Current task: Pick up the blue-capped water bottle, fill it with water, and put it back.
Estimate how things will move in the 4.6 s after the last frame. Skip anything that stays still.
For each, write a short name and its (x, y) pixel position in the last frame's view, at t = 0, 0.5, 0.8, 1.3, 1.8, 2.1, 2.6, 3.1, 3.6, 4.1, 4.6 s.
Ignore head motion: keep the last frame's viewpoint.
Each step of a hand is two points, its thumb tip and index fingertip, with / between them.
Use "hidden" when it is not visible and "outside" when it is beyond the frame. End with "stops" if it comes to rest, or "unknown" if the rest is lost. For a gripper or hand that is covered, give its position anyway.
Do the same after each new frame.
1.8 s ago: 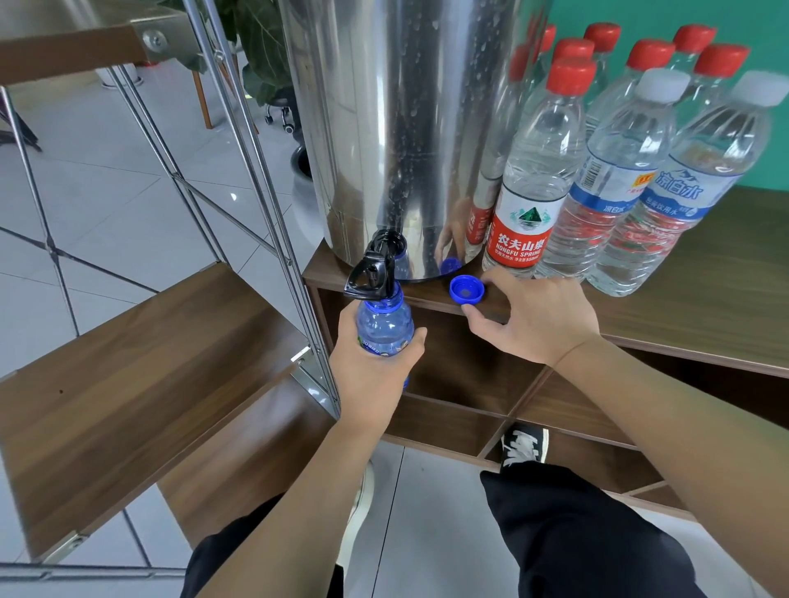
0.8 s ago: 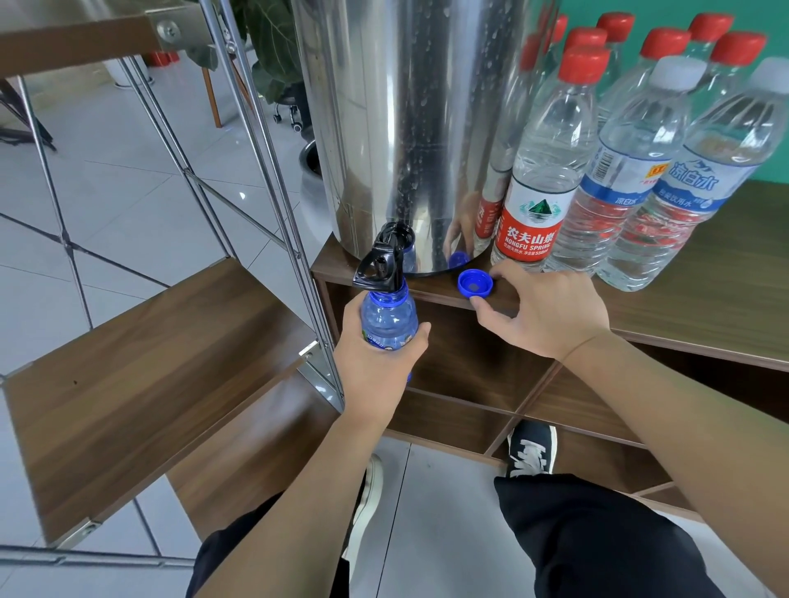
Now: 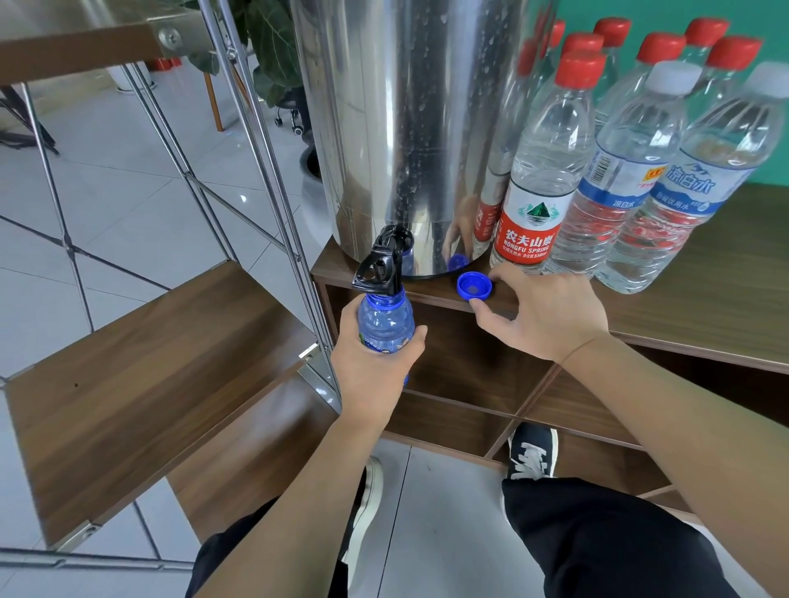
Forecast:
blue-labeled plastic bottle: (386, 335) (390, 336) (391, 335) (393, 334) (392, 335) (391, 336) (391, 338) (391, 338) (389, 341) (391, 360) (412, 379)
blue bottle cap: (473, 286) (473, 286) (473, 286) (473, 286) (473, 286) (473, 286) (473, 286) (473, 286) (469, 288) (429, 318) (422, 332)
black dispenser tap lever: (375, 274) (375, 274) (375, 274) (374, 269) (371, 267) (373, 253) (375, 220) stops
left hand: (425, 328)/(376, 293) (429, 331)/(381, 294) (428, 335)/(380, 297) (428, 336)/(383, 301) (428, 334)/(378, 297) (427, 333)/(378, 295) (428, 337)/(381, 301) (429, 336)/(379, 297) (427, 340)/(376, 300) (428, 360)/(381, 316) (451, 381)/(411, 327)
right hand: (475, 297)/(496, 275) (485, 279)/(503, 245) (390, 285)/(395, 229) (371, 294)/(374, 263) (375, 281)/(379, 244) (365, 258)/(383, 247) (380, 204)/(397, 226) (463, 289)/(483, 267) (452, 301)/(469, 261) (423, 341)/(423, 286) (430, 350)/(399, 311)

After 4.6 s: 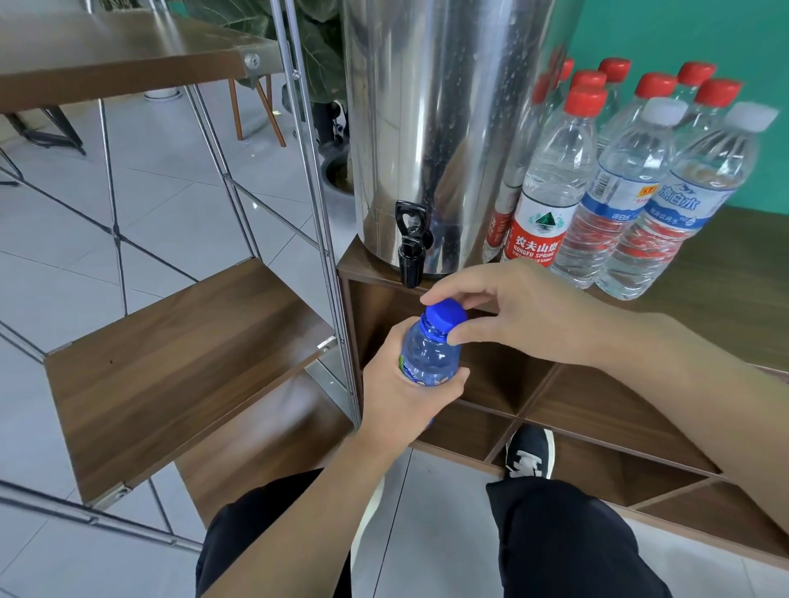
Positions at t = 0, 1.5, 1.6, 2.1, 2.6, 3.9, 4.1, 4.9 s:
blue-labeled plastic bottle: (429, 365) (450, 384) (446, 381) (457, 373) (698, 317) (783, 234) (757, 229) (771, 222)
blue bottle cap: (444, 317) (463, 327) (457, 323) (475, 317) (762, 232) outside outside outside
left hand: (464, 370)/(431, 318) (481, 394)/(451, 345) (478, 389)/(445, 342) (486, 376)/(454, 323) (684, 324)/(632, 256) (630, 322)/(605, 314) (619, 327)/(597, 317) (743, 352)/(722, 343)
right hand: (449, 336)/(423, 300) (435, 318)/(462, 305) (435, 305)/(463, 299) (513, 315)/(526, 327) (683, 354)/(679, 339) (700, 295)/(713, 275) (686, 284)/(694, 264) outside

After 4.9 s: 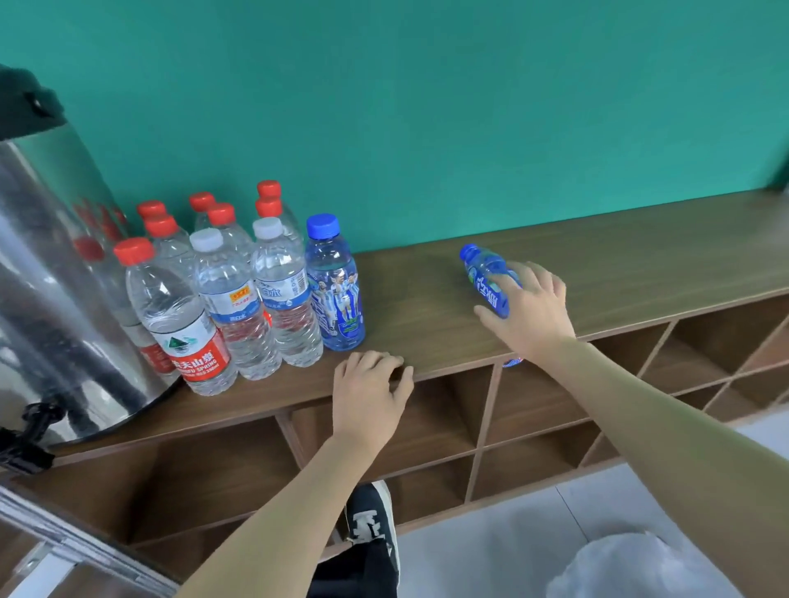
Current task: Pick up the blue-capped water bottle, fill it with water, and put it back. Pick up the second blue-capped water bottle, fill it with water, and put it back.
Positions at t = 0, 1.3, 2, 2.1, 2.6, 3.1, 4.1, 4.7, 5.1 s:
blue-labeled plastic bottle: (496, 282) (411, 321) (325, 403) (298, 416) (213, 491) (200, 549) (183, 534) (184, 536) (183, 527)
blue bottle cap: (470, 254) (420, 281) (370, 325) (341, 344) (233, 428) (231, 444) (178, 471) (184, 446) (193, 417)
left hand: (403, 369)/(397, 365) (429, 346)/(398, 317) (312, 460)/(277, 398) (285, 468)/(242, 402) (194, 528)/(158, 472) (169, 568)/(168, 499) (159, 565)/(140, 494) (162, 558)/(141, 496) (163, 541)/(131, 494)
right hand: (479, 310)/(492, 283) (477, 349)/(474, 338) (326, 357)/(339, 339) (281, 389)/(299, 360) (142, 453)/(190, 462) (143, 456)/(189, 477) (122, 501)/(145, 461) (169, 480)/(146, 451) (172, 435)/(195, 408)

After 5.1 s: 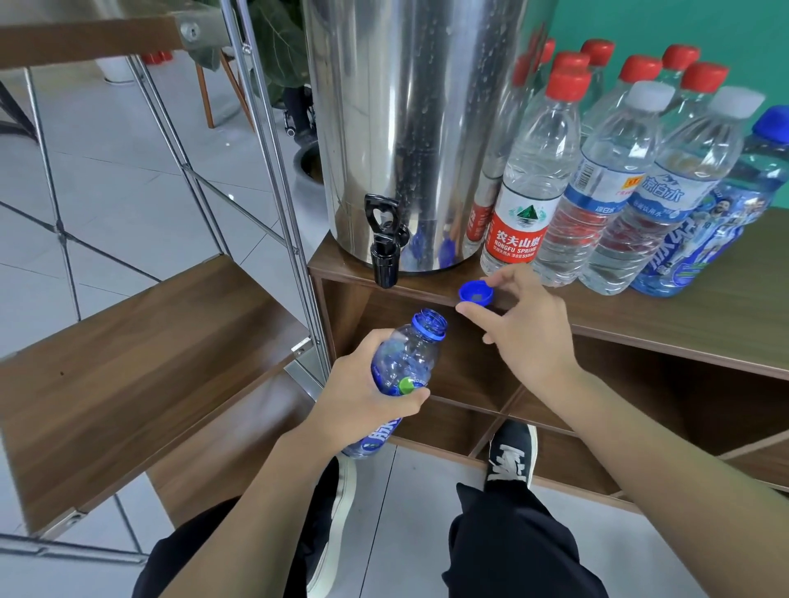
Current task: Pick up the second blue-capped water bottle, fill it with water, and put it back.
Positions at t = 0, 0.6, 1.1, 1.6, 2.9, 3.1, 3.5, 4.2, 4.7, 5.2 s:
blue-labeled plastic bottle: (396, 381) (379, 362) (383, 340) (379, 328) stops
blue bottle cap: (476, 293) (461, 285) stops
black dispenser tap lever: (382, 212) (382, 212) (389, 207) (380, 224) (372, 263) stops
left hand: (426, 392)/(401, 336) (412, 360)/(368, 326) (421, 341)/(376, 297) (415, 332)/(370, 282) (417, 323)/(372, 285) stops
right hand: (460, 302)/(490, 287) (449, 285)/(470, 261) (383, 209)/(392, 213) (384, 222)/(382, 212) (447, 288)/(476, 280) (444, 292)/(474, 285) stops

